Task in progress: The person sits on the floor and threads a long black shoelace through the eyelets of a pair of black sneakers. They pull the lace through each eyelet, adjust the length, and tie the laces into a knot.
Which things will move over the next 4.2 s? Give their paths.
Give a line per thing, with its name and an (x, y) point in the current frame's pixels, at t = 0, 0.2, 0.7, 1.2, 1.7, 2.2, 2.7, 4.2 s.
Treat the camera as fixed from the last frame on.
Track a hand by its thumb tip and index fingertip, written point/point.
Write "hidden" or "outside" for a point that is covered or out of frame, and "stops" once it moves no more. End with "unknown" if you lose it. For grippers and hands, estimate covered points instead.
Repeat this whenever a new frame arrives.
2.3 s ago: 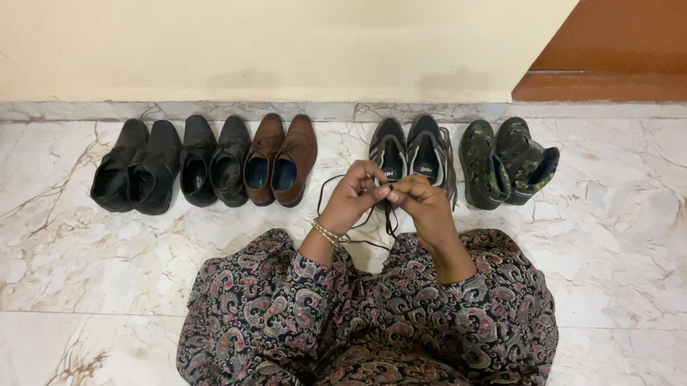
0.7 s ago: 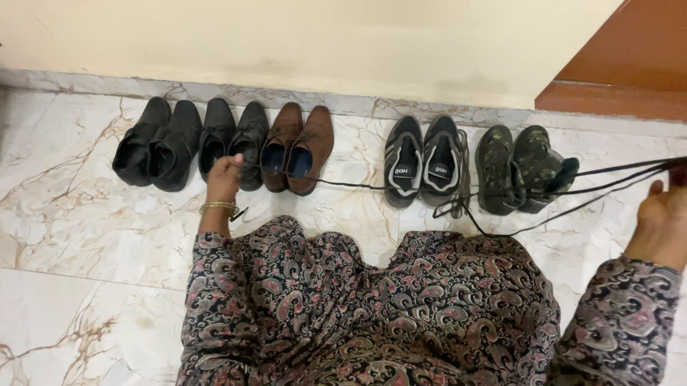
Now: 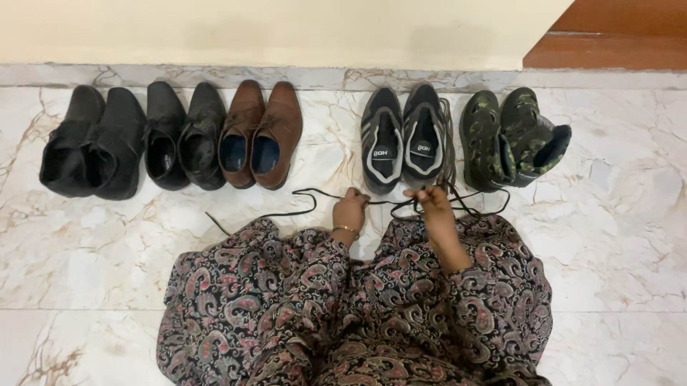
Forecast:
long black shoelace: (389, 203) (390, 195) (385, 201) (382, 211) (380, 211) (380, 211) (359, 195) (355, 210)
left hand: (365, 203)/(369, 199) (375, 199)/(374, 194) (380, 206)/(378, 202) (375, 206)/(369, 202) (370, 209)/(369, 206) (340, 202)/(346, 197) (233, 190)/(240, 170) (337, 192)/(338, 201)
right hand: (422, 191)/(421, 191) (400, 196)/(403, 193) (386, 209)/(390, 204) (393, 211)/(389, 211) (389, 212)/(385, 213) (396, 210)/(396, 209) (402, 192)/(403, 193) (373, 204)/(374, 207)

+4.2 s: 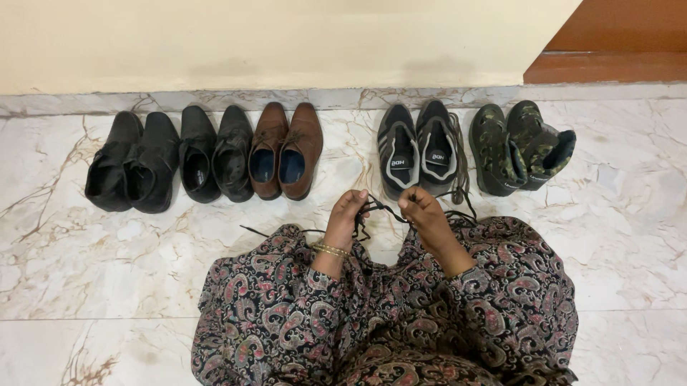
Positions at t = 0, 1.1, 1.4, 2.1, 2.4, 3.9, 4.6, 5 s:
long black shoelace: (382, 209) (432, 203) (440, 206) (404, 207) (409, 192) (482, 233) (398, 205) (408, 212)
left hand: (364, 193)/(365, 202) (229, 193)/(235, 189) (181, 209)/(187, 198) (403, 213)/(392, 185) (369, 209)/(371, 217) (203, 188)/(217, 175) (301, 146)/(314, 119) (265, 179)/(271, 164)
right hand: (400, 201)/(400, 204) (481, 170)/(481, 175) (489, 167)/(493, 177) (421, 170)/(415, 173) (508, 120)/(507, 119) (633, 144)/(623, 150) (424, 223)/(422, 228) (464, 194)/(457, 202)

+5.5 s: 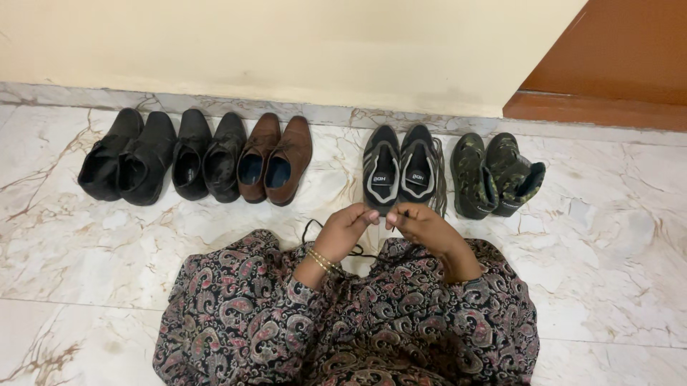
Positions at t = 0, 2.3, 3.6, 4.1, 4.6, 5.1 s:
long black shoelace: (378, 220) (392, 116) (342, 179) (335, 159) (341, 170) (333, 165)
black and grey sneaker: (381, 168) (381, 168) (381, 168) (381, 168) (382, 163) (364, 168)
black and grey sneaker: (416, 166) (416, 166) (416, 166) (418, 162) (416, 166) (399, 171)
left hand: (376, 213)/(376, 220) (357, 227)/(362, 235) (338, 153)/(346, 159) (346, 172)/(352, 181) (354, 191)/(345, 190) (370, 167)/(353, 158)
right hand: (391, 216)/(391, 228) outside (345, 187)/(349, 177) (401, 188)/(410, 182) (380, 184)/(405, 183) (382, 193)/(388, 184)

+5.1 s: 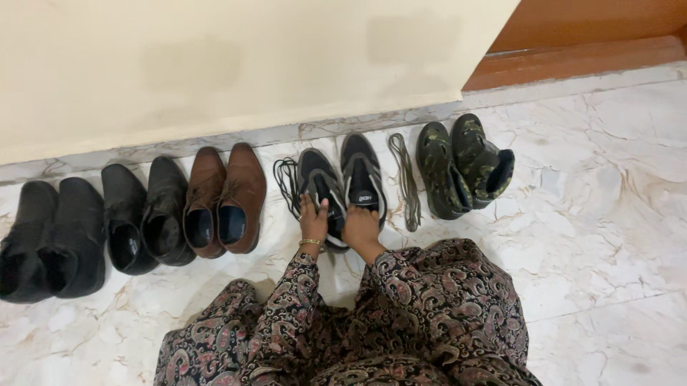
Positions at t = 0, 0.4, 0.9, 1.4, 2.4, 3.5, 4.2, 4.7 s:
black and grey sneaker: (322, 196) (318, 198) (320, 197) (320, 194) (343, 197) stops
green camouflage boot: (442, 172) (442, 172) (433, 171) (429, 168) (426, 182) stops
green camouflage boot: (481, 161) (481, 161) (471, 156) (469, 154) (472, 167) (464, 189) stops
left hand: (328, 200)/(306, 191) (325, 198)/(303, 186) (317, 193)/(304, 184) (314, 191)/(303, 183) (269, 228)/(242, 210) outside outside outside
right hand: (349, 226)/(353, 213) (405, 175)/(433, 160) (451, 183)/(472, 179) (448, 183)/(458, 142) (445, 184)/(477, 157) (381, 305)/(392, 287) (358, 295)/(357, 283) (285, 351)/(290, 331)

